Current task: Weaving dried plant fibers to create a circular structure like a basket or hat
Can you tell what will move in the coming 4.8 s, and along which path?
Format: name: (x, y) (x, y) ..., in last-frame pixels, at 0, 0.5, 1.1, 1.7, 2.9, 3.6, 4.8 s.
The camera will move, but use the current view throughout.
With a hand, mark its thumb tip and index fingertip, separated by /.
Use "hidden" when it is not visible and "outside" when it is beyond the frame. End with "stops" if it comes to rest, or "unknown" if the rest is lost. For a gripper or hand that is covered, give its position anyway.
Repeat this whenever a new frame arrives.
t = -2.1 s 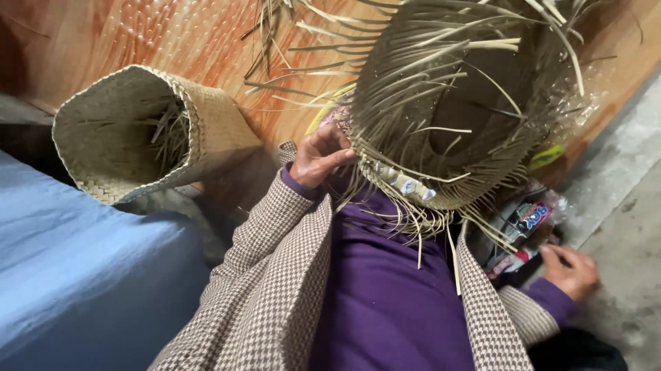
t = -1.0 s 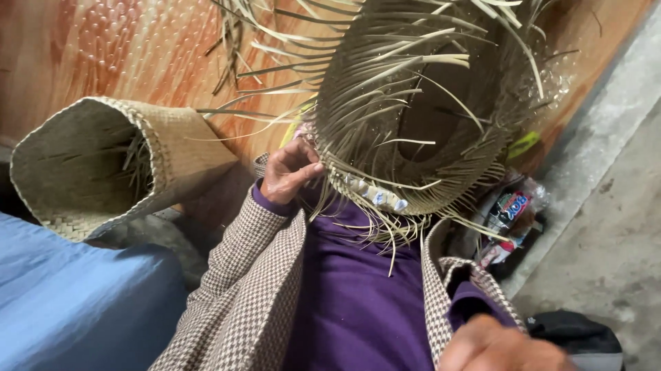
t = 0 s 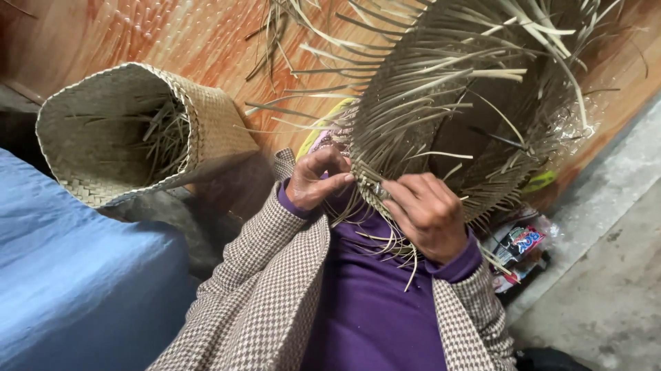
cloth-wrapped weaving tool: (381, 192) hidden hidden hidden hidden hidden (425, 204)
left hand: (355, 179)/(351, 172) (354, 177)/(349, 171) (356, 183)/(352, 177) (359, 182)/(353, 174) (358, 177)/(348, 172) (363, 162)/(359, 171) (376, 183)/(365, 187)
right hand: (388, 197)/(387, 185) (384, 187)/(383, 176) (378, 185)/(372, 180) (377, 185)/(372, 180) (385, 184)/(374, 176) (398, 194)/(374, 178) (440, 220)/(420, 206)

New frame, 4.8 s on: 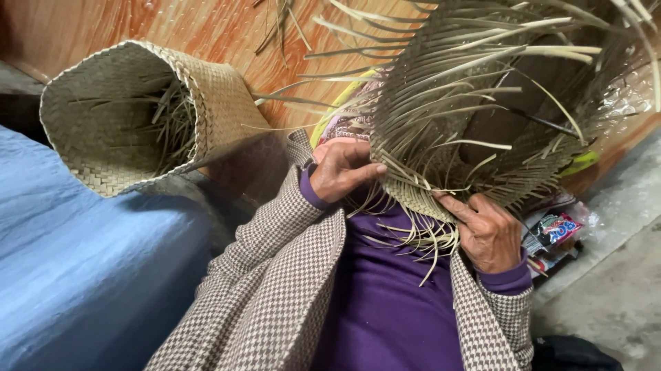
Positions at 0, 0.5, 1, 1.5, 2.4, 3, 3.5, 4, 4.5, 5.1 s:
cloth-wrapped weaving tool: (446, 195) (509, 221) hidden hidden hidden hidden (494, 223) (486, 222) (480, 207) hidden
left hand: (394, 173)/(382, 176) (383, 165)/(379, 168) (388, 189)/(375, 181) (389, 180)/(377, 180) (390, 162)/(387, 168) (390, 169)/(384, 176) (396, 170)/(386, 177) (387, 170)/(384, 172) (389, 172)/(390, 170) (377, 161)/(377, 167)
right hand: (462, 210)/(440, 196) (521, 219)/(528, 207) (423, 194)/(406, 181) (420, 187)/(405, 177) (422, 182)/(406, 172) (421, 190)/(406, 181) (419, 188)/(402, 177) (414, 180)/(400, 176) (408, 180)/(396, 177) (405, 179)/(392, 174)

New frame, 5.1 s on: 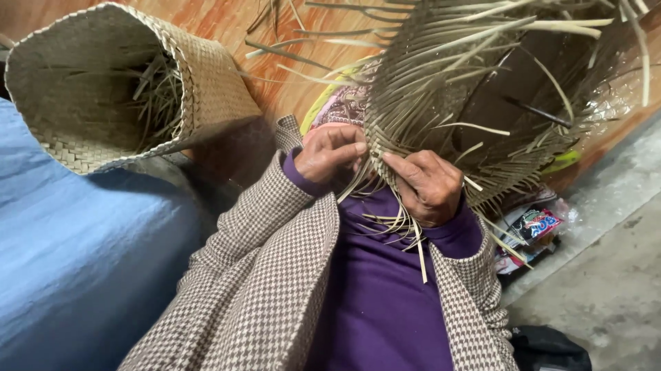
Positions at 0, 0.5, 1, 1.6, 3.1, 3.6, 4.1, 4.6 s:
unfinished woven basket with loose strands: (485, 82) (479, 83) (473, 84) (476, 82) (478, 78) (483, 82) (491, 78) (502, 78)
cloth-wrapped weaving tool: hidden hidden (468, 177) hidden hidden (417, 145) stops
left hand: (368, 146)/(366, 152) (367, 143)/(362, 158) (368, 147)/(362, 162) (369, 154)/(368, 157) (367, 154)/(366, 155) (367, 151)/(361, 153) (368, 144)/(364, 143) (364, 85)/(366, 89)
right hand: (396, 163)/(384, 157) (395, 166)/(381, 156) (393, 169)/(377, 155) (390, 163)/(379, 158) (393, 157)/(389, 147) (547, 145)/(577, 133) (547, 102)/(523, 101) (544, 103)/(516, 106)

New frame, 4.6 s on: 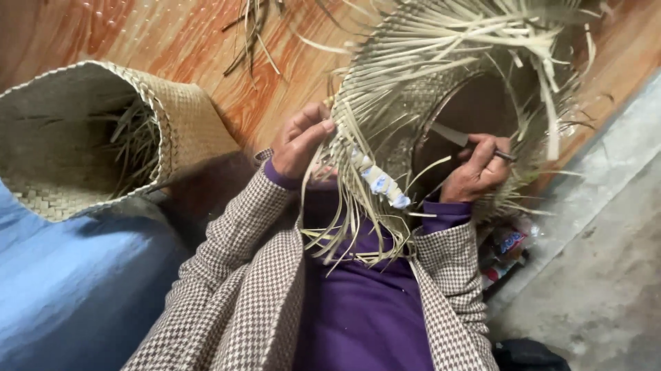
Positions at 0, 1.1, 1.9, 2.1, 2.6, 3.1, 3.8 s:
unfinished woven basket with loose strands: (452, 113) (449, 104) (463, 101) (463, 101) (465, 102) (473, 96) (471, 92)
small black-handled knife: (477, 145) (487, 132) (488, 144) stops
left hand: (332, 121)/(335, 124) (361, 178)/(365, 138) (325, 162)/(344, 135) (304, 138)/(321, 125) (359, 158)/(355, 130) (356, 157)/(353, 144) (334, 142)/(340, 134)
right hand: (492, 133)/(470, 135) (504, 119)/(480, 122) (480, 153)/(476, 156) (438, 194)/(433, 199) (359, 171)/(362, 155) (358, 165)/(356, 143) (359, 161)/(352, 144)

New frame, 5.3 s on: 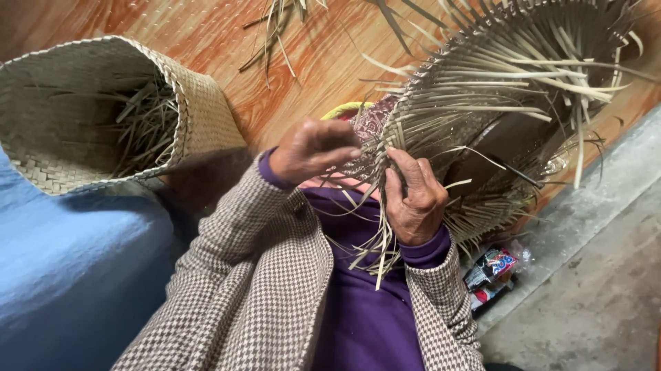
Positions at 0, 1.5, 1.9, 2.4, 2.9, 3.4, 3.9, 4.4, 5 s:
left hand: (360, 152)/(359, 151) (385, 136)/(380, 136) (379, 137)/(369, 132) (380, 138)/(374, 123) (391, 145)/(374, 148) (386, 126)/(374, 141) (384, 125)/(377, 136) (386, 147)/(381, 155) (382, 175)/(376, 166)
right hand: (390, 164)/(387, 148) (385, 164)/(390, 149) (385, 162)/(387, 147) (393, 170)/(381, 144) (392, 172)/(384, 151) (407, 194)/(386, 161) (433, 240)/(416, 208) (467, 257)/(474, 255) (401, 197)/(386, 181)

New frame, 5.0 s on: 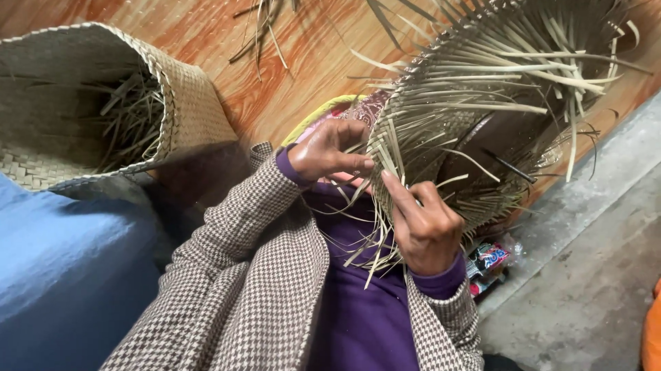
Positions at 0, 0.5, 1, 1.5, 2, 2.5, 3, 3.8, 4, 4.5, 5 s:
left hand: (379, 169)/(373, 160) (372, 148)/(368, 156) (383, 152)/(369, 158) (374, 148)/(368, 156) (379, 147)/(368, 158) (373, 150)/(376, 154) (364, 149)/(370, 154) (362, 149)/(363, 156) (350, 143)/(362, 146) (361, 163)/(363, 164) (359, 147)/(359, 147)
right hand: (399, 192)/(384, 175) (395, 183)/(381, 165) (394, 175)/(381, 160) (388, 176)/(380, 159) (383, 171)/(381, 156) (375, 174)/(379, 158) (389, 172)/(374, 159) (378, 163)/(379, 159) stops

